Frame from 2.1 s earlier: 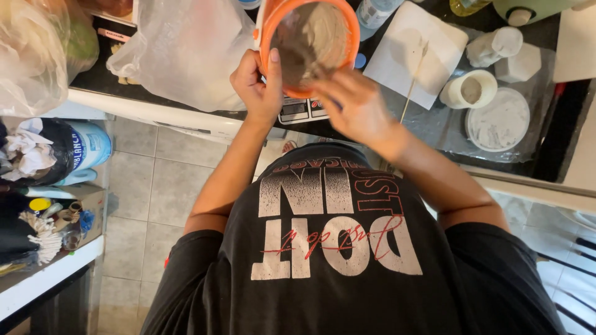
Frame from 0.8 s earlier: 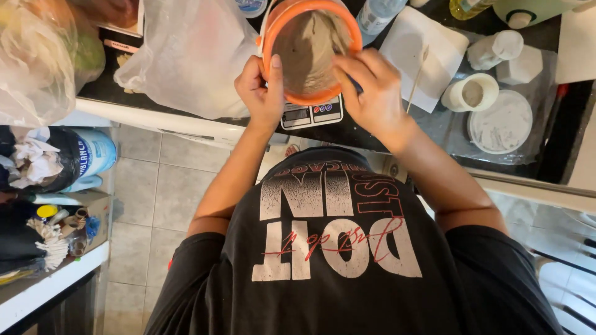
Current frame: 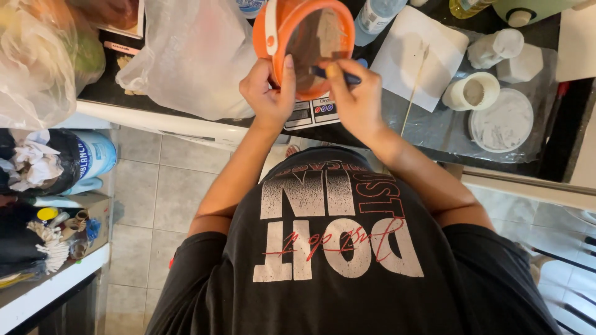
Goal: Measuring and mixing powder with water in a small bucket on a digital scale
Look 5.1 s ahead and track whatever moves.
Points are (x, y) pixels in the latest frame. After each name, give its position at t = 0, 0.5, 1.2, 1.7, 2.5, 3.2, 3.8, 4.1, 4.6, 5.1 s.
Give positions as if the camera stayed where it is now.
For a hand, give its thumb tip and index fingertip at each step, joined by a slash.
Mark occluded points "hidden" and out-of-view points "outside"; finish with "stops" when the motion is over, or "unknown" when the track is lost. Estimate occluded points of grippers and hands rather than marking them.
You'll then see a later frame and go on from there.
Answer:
small orange bucket: (305, 47) (308, 47) (302, 45) (301, 59) (305, 64) (309, 65) (312, 62) (307, 59) (299, 54) (322, 59)
blue-handled spoon: (321, 72) (303, 90) (322, 95) (322, 95) (322, 95) (322, 95) (322, 95) (322, 95) (322, 95) (344, 54)
clear blue water bottle: (375, 17) (375, 17) (375, 17) (378, 8) (402, 45) (409, 57) (392, 51) (386, 7) stops
left hand: (287, 60)/(274, 86) (271, 53)/(263, 81) (263, 51)/(257, 80) (264, 65)/(261, 94) (273, 68)/(270, 99) (280, 66)/(274, 96) (282, 65)/(276, 95) (276, 65)/(272, 94) (266, 62)/(262, 93) (298, 62)/(288, 92)
right hand: (329, 68)/(321, 67) (299, 92)/(296, 77) (345, 122)/(335, 98) (352, 13)/outside (397, 56)/(381, 2) (406, 65)/(375, 20) (381, 66)/(383, 3) (362, 19)/outside (378, 79)/(385, 44) (349, 70)/(348, 58)

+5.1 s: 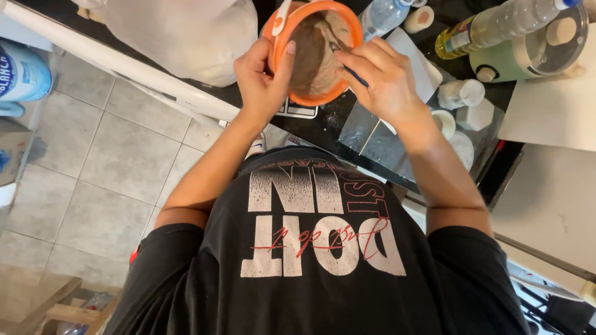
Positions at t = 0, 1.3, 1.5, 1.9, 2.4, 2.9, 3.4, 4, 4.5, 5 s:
small orange bucket: (313, 52) (317, 42) (315, 39) (317, 39) (312, 34) (320, 40) (323, 41) (319, 40) stops
blue-handled spoon: (337, 52) (336, 81) (330, 64) (347, 47) (331, 78) (330, 75) (341, 71) (341, 65) (355, 60) (350, 62)
right hand: (336, 72)/(338, 60) (324, 82)/(324, 73) (330, 69)/(323, 62) (348, 68)/(337, 58) (325, 84)/(324, 73) (321, 83)/(318, 71) (323, 78)/(327, 63) (327, 81)/(329, 66) (334, 77)/(334, 65) (328, 75)/(329, 65)

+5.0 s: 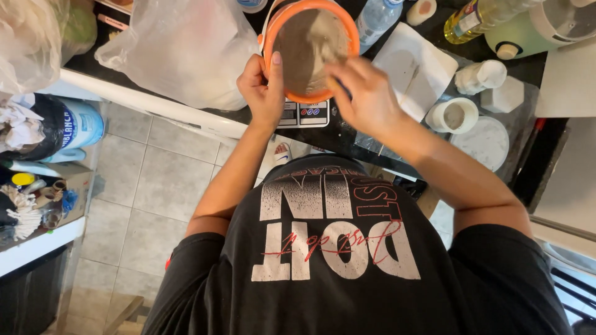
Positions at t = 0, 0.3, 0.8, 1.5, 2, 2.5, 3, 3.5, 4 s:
blue-handled spoon: (332, 73) (325, 66) (314, 69) (321, 62) (335, 56) (315, 69) (328, 67) (307, 89) (310, 86)
left hand: (276, 58)/(267, 86) (275, 59)/(265, 86) (276, 60)/(266, 87) (288, 59)/(278, 85) (264, 54)/(258, 81) (268, 55)/(259, 81) (269, 56)/(259, 83) (269, 54)/(260, 82) (260, 50)/(252, 77)
right hand: (324, 84)/(324, 75) (318, 81)/(315, 71) (313, 82)/(311, 69) (332, 57)/(323, 56) (329, 64)/(328, 54) (316, 84)/(311, 73) (325, 86)/(319, 79) (302, 110)/(299, 101) (313, 106)/(305, 94)

